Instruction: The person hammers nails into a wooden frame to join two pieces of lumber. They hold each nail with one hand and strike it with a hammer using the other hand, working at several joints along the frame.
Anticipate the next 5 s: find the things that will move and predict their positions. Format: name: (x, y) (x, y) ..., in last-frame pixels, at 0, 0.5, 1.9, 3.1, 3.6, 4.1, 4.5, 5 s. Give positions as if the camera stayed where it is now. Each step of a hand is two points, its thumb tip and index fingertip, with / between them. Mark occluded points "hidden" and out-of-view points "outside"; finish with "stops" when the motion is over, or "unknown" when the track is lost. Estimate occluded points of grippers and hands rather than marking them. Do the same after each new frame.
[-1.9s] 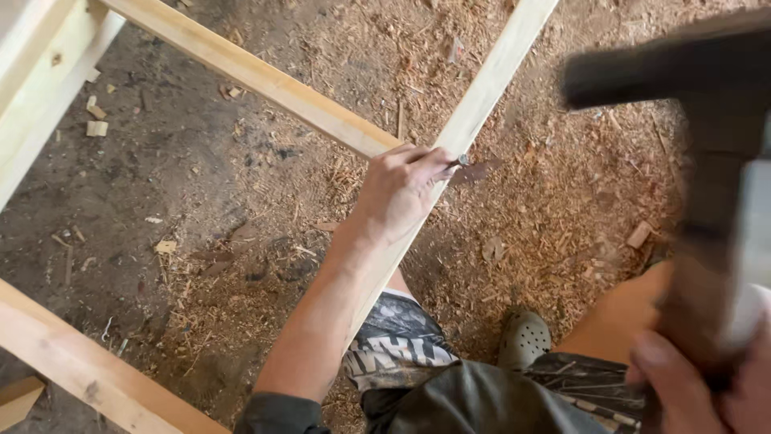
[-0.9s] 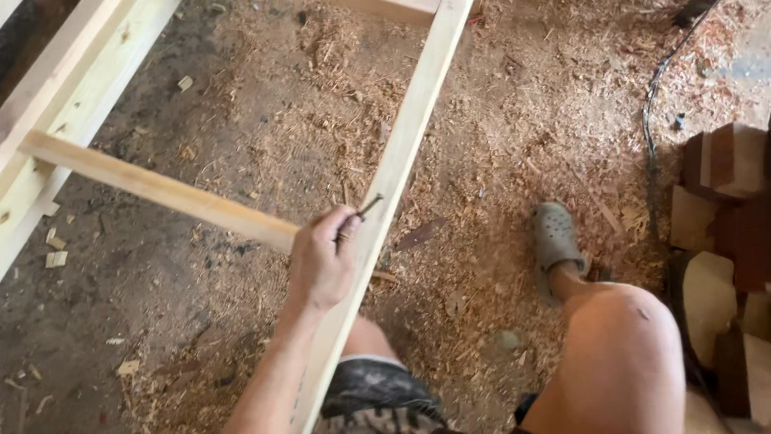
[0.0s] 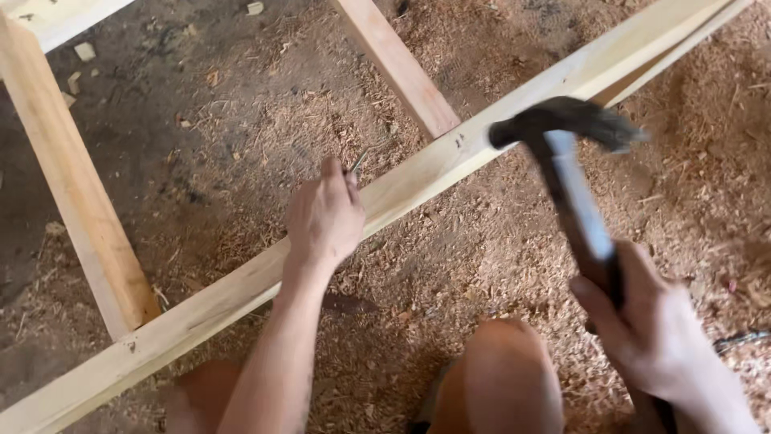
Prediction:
dark claw hammer: (582, 217) outside (689, 104) (588, 280) (594, 258) (565, 208) (569, 206) (660, 139)
long metal nail: (357, 165) (358, 166) (369, 166) (447, 153) (457, 159) (464, 159) stops
left hand: (347, 177)/(337, 181) (370, 190)/(347, 185) (373, 188)/(352, 185) (437, 167)/(426, 162) (445, 184)/(443, 171) (453, 193)/(457, 183) (460, 187)/(463, 185) (465, 193)/(464, 181)
right hand: (588, 289)/(603, 282) (757, 162)/(745, 114) (662, 194)/(692, 173) (585, 333)/(592, 342) (588, 314)/(595, 316) (579, 276)/(599, 223) (595, 274)/(604, 228) (631, 226)/(652, 213)

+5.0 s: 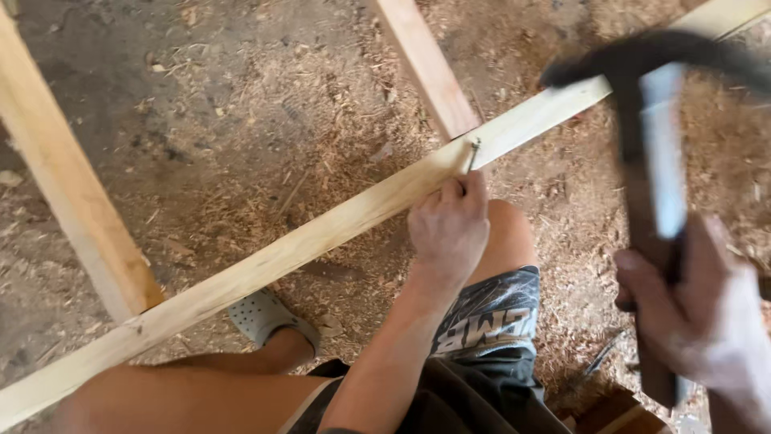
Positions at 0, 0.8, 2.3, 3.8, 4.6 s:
dark claw hammer: (652, 175) (602, 237) (719, 205) (556, 225) (733, 243)
long metal nail: (472, 158) (458, 151) (454, 145) (452, 147) (460, 152)
left hand: (464, 191)/(466, 180) (446, 162)/(451, 149) (441, 144)/(433, 154) (436, 154)/(435, 158) (437, 153)/(450, 156)
right hand: (614, 249)/(632, 237) (585, 294)/(599, 299) (630, 257)/(648, 237) (554, 278)/(570, 278) (613, 260)/(607, 277)

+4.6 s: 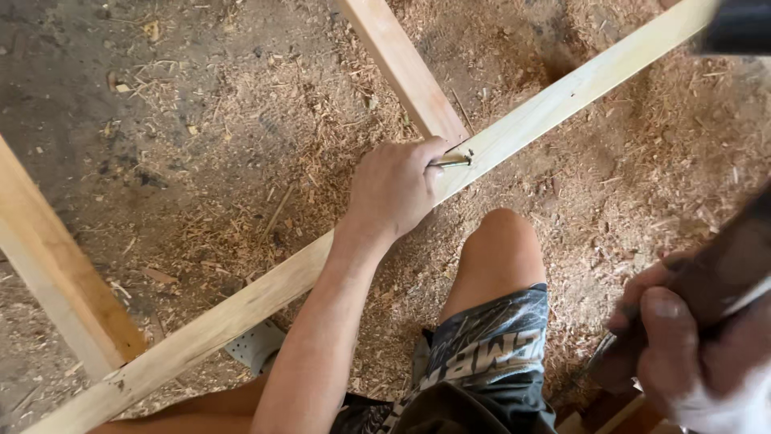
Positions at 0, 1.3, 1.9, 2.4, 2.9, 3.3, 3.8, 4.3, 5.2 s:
dark claw hammer: (735, 247) (537, 228) (668, 189) (649, 151) (593, 204) (570, 235) (563, 215) (556, 221) (593, 212)
long metal nail: (448, 162) (440, 158) (426, 143) (415, 130) (447, 151) (443, 156) (456, 155) (469, 163) (469, 169)
left hand: (426, 164)/(438, 166) (426, 163)/(430, 160) (406, 144)/(408, 151) (398, 144)/(396, 149) (429, 161)/(428, 145) (424, 161)/(430, 157) (437, 173)/(442, 169) (463, 202)/(467, 183) (476, 195)/(471, 182)
right hand: (615, 269)/(609, 284) (539, 278)/(553, 280) (637, 284)/(645, 274) (608, 242)/(628, 228) (578, 262)/(596, 268) (561, 279)/(561, 284) (549, 263)/(556, 268) (546, 263)/(554, 266) (593, 261)/(606, 256)

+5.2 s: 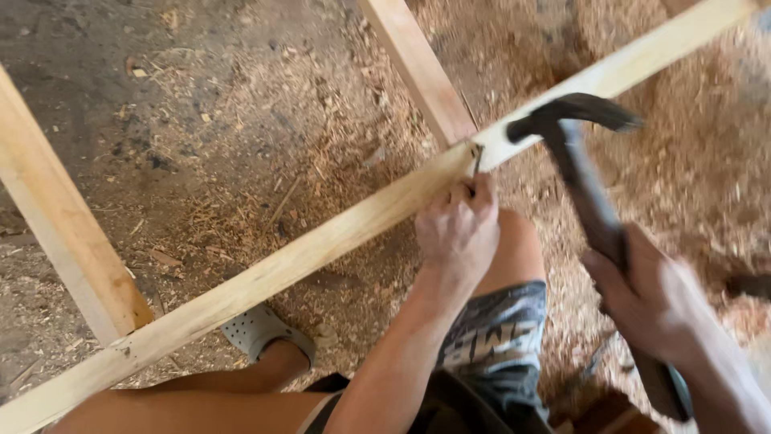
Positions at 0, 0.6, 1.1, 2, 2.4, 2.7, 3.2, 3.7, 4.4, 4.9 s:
dark claw hammer: (596, 211) (593, 223) (578, 216) (582, 202) (573, 205) (605, 195) (732, 193) (597, 227) (594, 214) (576, 209)
long metal nail: (476, 164) (461, 146) (464, 144) (460, 146) (457, 145) (455, 147) (464, 140) stops
left hand: (481, 190)/(477, 178) (441, 153)/(446, 141) (443, 151)/(448, 147) (439, 165)/(457, 143) (440, 163)/(449, 151) (437, 159)/(444, 155) (455, 135)/(451, 142) (435, 138)/(443, 140) (428, 139)/(439, 140) (437, 132)/(442, 134)
right hand: (595, 258)/(607, 255) (586, 267)/(581, 269) (567, 262)/(562, 262) (583, 254)/(603, 261) (580, 251)/(586, 249) (572, 266)/(584, 270) (685, 263)/(675, 260) (587, 270)/(574, 279) (586, 262)/(588, 265) (575, 255)/(583, 264)

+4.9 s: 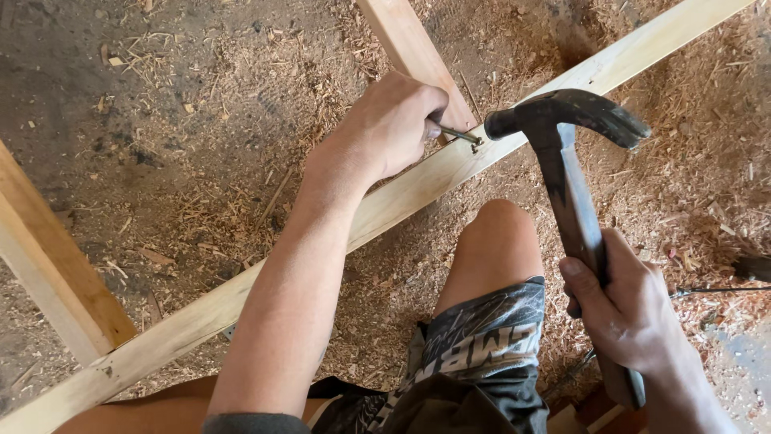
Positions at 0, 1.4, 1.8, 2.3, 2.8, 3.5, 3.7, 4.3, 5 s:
dark claw hammer: (575, 211) (663, 185) (578, 210) (614, 208) (571, 209) (570, 207) (676, 198) (624, 203) (566, 219)
left hand: (427, 128)/(433, 129) (437, 117)/(425, 130) (438, 117)/(461, 118) (424, 117)/(446, 112) (422, 119)/(446, 117) (432, 115)/(454, 113) (437, 114)/(457, 114) (418, 118)/(444, 111) (433, 156)/(440, 138)
right hand: (571, 260)/(580, 268) (640, 267)/(634, 260) (585, 263)/(591, 272) (601, 272)/(609, 273) (570, 260)/(583, 269) (573, 260)/(592, 270) (623, 267)/(631, 261) (599, 274)/(604, 272) (560, 262)/(564, 264)

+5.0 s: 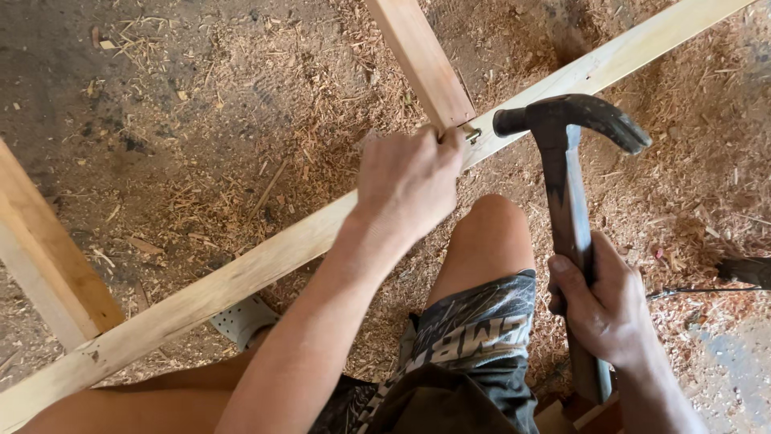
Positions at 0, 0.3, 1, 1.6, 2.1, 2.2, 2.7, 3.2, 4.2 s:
dark claw hammer: (569, 217) (577, 204) outside outside (715, 140) (693, 134) (621, 108) (654, 33) (707, 76)
long metal nail: (471, 135) (475, 141) (551, 215) (497, 166) (498, 155) (496, 150) (498, 137) (496, 139) (513, 119)
left hand: (439, 150)/(446, 133) (467, 168)/(465, 145) (559, 247)/(553, 259) (508, 186)/(514, 191) (516, 172)/(528, 184) (515, 168)/(529, 181) (513, 152)/(524, 167) (509, 155)/(523, 170) (520, 143)/(531, 158)
right hand: (562, 260)/(565, 262) (563, 250)/(559, 255) outside outside (748, 188)/(757, 187) (741, 186)/(736, 171) (667, 159)/(677, 141) (689, 107)/(699, 79) (727, 151)/(742, 135)

